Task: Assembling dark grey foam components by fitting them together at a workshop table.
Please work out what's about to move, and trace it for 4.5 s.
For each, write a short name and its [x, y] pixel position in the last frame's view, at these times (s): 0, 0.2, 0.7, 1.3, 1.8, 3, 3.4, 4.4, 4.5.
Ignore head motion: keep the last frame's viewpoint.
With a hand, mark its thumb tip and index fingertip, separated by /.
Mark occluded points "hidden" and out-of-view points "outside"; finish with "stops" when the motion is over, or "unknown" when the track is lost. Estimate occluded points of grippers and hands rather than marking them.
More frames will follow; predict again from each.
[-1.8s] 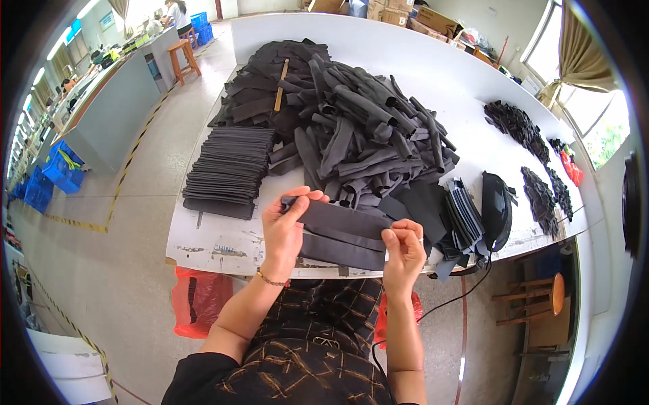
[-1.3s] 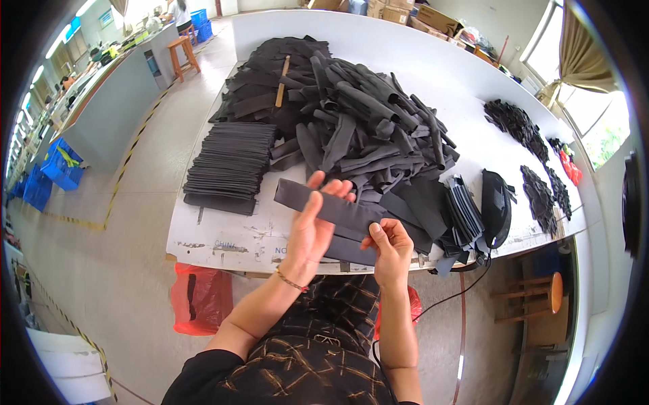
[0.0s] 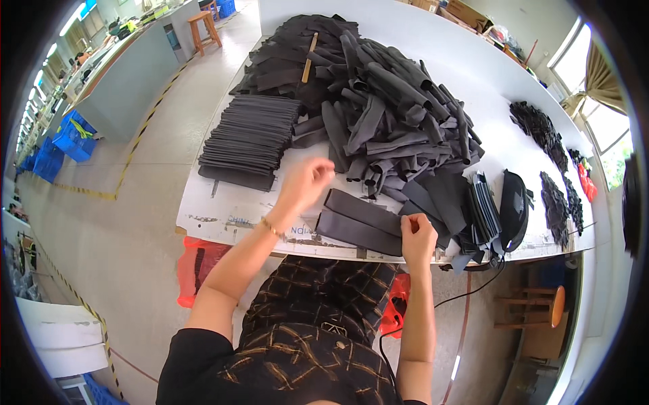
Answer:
dark grey fabric sleeve: [310, 138] [309, 133] [306, 125] [315, 144] [332, 161] [329, 169] [317, 168] [329, 181] [329, 184]
flat black foam insert strip: [422, 202] [417, 199] [429, 190] [431, 200] [393, 211] [388, 206] [368, 214] hidden hidden
left hand: [332, 169]/[330, 163] [330, 127]/[317, 135] [299, 122]/[302, 123] [320, 147]/[332, 141] [335, 163]/[345, 154] [354, 174]/[358, 161] [365, 179]/[379, 177] [348, 176]/[369, 179] [353, 181]/[371, 186]
right hand: [406, 216]/[408, 221] [421, 216]/[427, 214] [433, 206]/[435, 203] [429, 214]/[442, 207] [387, 223]/[396, 200] [383, 215]/[387, 190] [359, 216]/[371, 204] [373, 224]/[381, 223] [373, 224]/[381, 223]

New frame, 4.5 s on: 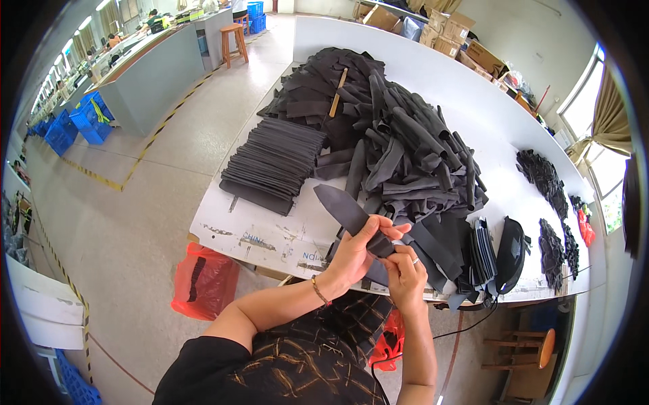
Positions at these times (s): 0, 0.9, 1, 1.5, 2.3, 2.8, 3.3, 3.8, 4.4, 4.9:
dark grey fabric sleeve: [352, 218] [365, 215] [375, 227] [389, 237] [380, 251] stops
dark grey fabric sleeve: [356, 169] [356, 169] [356, 169] [356, 169] [351, 170] [333, 171] [342, 189] [353, 199] [355, 194] [358, 201]
flat black foam insert strip: hidden hidden hidden [430, 242] [430, 242] [437, 234] [431, 234] [427, 253] [402, 250] [398, 243]
left hand: [373, 217]/[388, 224] [364, 209]/[388, 209] [351, 206]/[373, 198] [350, 209]/[355, 207] [357, 176]/[339, 172] [333, 163]/[336, 172] [345, 187]/[350, 188] [358, 195]/[361, 193] [363, 196]/[360, 192] [373, 208]/[366, 199]
right hand: [383, 258]/[391, 259] [397, 244]/[388, 241] [400, 250]/[402, 249] [422, 249]/[419, 252] [435, 254]/[442, 247] [431, 247]/[434, 235] [417, 238]/[430, 219] [418, 267]/[432, 242] [397, 263]/[404, 242] [398, 258]/[404, 232]

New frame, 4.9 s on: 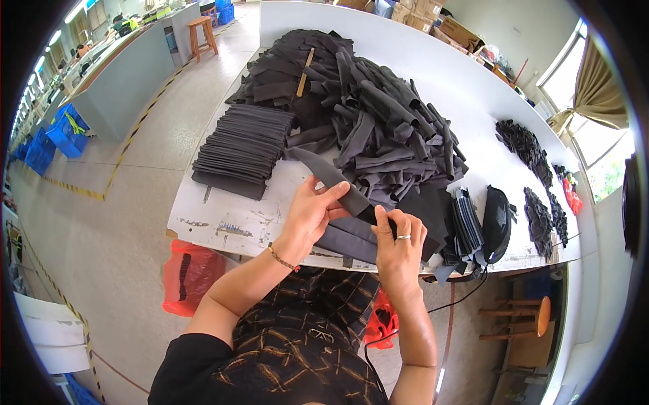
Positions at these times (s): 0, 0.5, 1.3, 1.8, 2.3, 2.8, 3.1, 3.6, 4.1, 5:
dark grey fabric sleeve: [330, 178] [314, 185] [312, 189] [320, 198] [334, 205] [341, 210] [345, 211] [348, 212] [354, 213] [360, 227]
flat black foam insert strip: [373, 217] [360, 225] [360, 222] hidden hidden hidden hidden hidden hidden hidden
left hand: [346, 184]/[338, 175] [342, 185]/[354, 180] [345, 191]/[361, 193] [348, 200]/[365, 199] [307, 182]/[315, 178] [314, 190]/[324, 185] [316, 191]/[325, 186] [304, 189]/[307, 183] [318, 185]/[321, 182] [343, 134]/[340, 144]
right hand: [377, 233]/[380, 206] [354, 239]/[368, 215] [363, 235]/[365, 229] [361, 235]/[364, 231] [372, 242]/[373, 238] [379, 245]/[378, 239] [383, 248]/[382, 239] [389, 229]/[391, 231] [404, 218]/[394, 220] [416, 226]/[425, 215]

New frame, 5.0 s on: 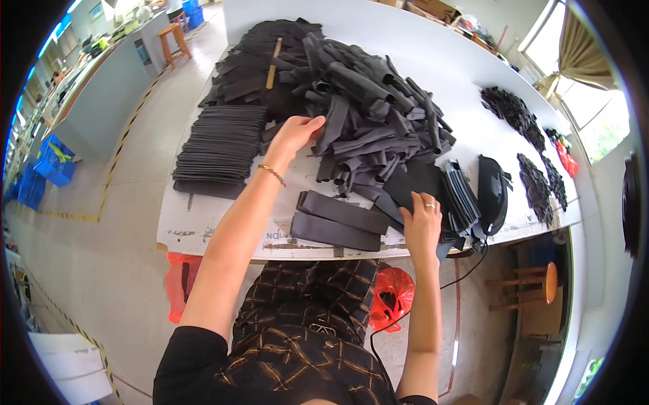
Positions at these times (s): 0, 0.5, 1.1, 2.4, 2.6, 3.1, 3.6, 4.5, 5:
dark grey fabric sleeve: [333, 124] [319, 132] [320, 176] [315, 173] [305, 171] [304, 182] [300, 183] [312, 190] [325, 205]
flat black foam insert strip: [404, 192] [404, 194] [401, 207] [377, 214] [363, 215] [359, 223] [354, 213] hidden hidden
left hand: [322, 121]/[322, 131] [309, 131]/[316, 131] [315, 165]/[324, 167] [337, 182]/[326, 164] [344, 194]/[327, 162] [333, 181]/[347, 178] [339, 190]/[355, 189] [338, 188]/[360, 185] [298, 185]/[304, 181]
right hand: [409, 207]/[418, 194] [405, 211]/[407, 202] [387, 222]/[411, 210] [374, 223]/[374, 205] [354, 225]/[367, 199] [354, 233]/[364, 221] [353, 225]/[357, 217] [359, 227]/[361, 225] [376, 239]/[374, 232]

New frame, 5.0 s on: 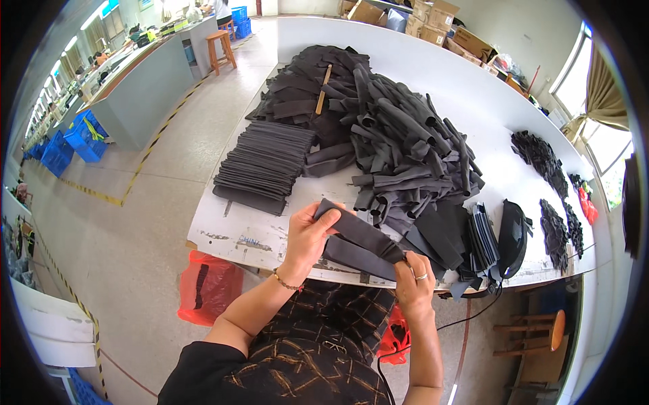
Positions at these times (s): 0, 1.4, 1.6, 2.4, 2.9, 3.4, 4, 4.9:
dark grey fabric sleeve: [359, 232] [390, 235] [385, 234] [369, 241] stops
dark grey fabric sleeve: [330, 154] [330, 154] [330, 154] [330, 154] [330, 154] [337, 152] [329, 163] [384, 218]
flat black foam insert strip: hidden hidden hidden hidden [431, 230] [431, 230] [435, 232] [386, 251]
left hand: [336, 210]/[342, 207] [349, 206]/[354, 205] [345, 200]/[349, 198] [350, 238]/[357, 218] [339, 195]/[339, 191] [333, 164]/[328, 158] [324, 161]/[340, 164] [345, 210]/[346, 201]
right hand: [399, 270]/[400, 262] [399, 245]/[401, 243] [412, 248]/[417, 246] [413, 253]/[421, 251] [419, 248]/[424, 245] [433, 237]/[441, 228] [444, 242]/[450, 237] [371, 261]/[385, 225]

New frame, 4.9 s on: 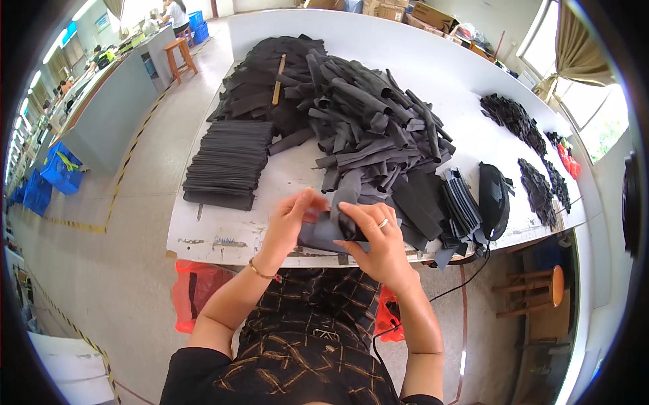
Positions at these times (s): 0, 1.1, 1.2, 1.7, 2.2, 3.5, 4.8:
dark grey fabric sleeve: [347, 194] [312, 179] [302, 182] [321, 183] [306, 178] [321, 185] [296, 187]
flat black foam insert strip: [350, 227] [374, 205] [391, 202] [375, 199] [369, 216] [360, 210] [352, 227]
left hand: [311, 193]/[312, 185] [333, 200]/[327, 171] [322, 194]/[318, 166] [329, 192]/[331, 176] [314, 172]/[318, 174] [333, 185]/[337, 181] [327, 188]/[348, 190]
right hand: [344, 241]/[350, 201] [349, 207]/[362, 206] [366, 206]/[373, 205] [352, 210]/[357, 197] [363, 232]/[379, 204] [373, 222]/[374, 209] [354, 240]/[359, 229]

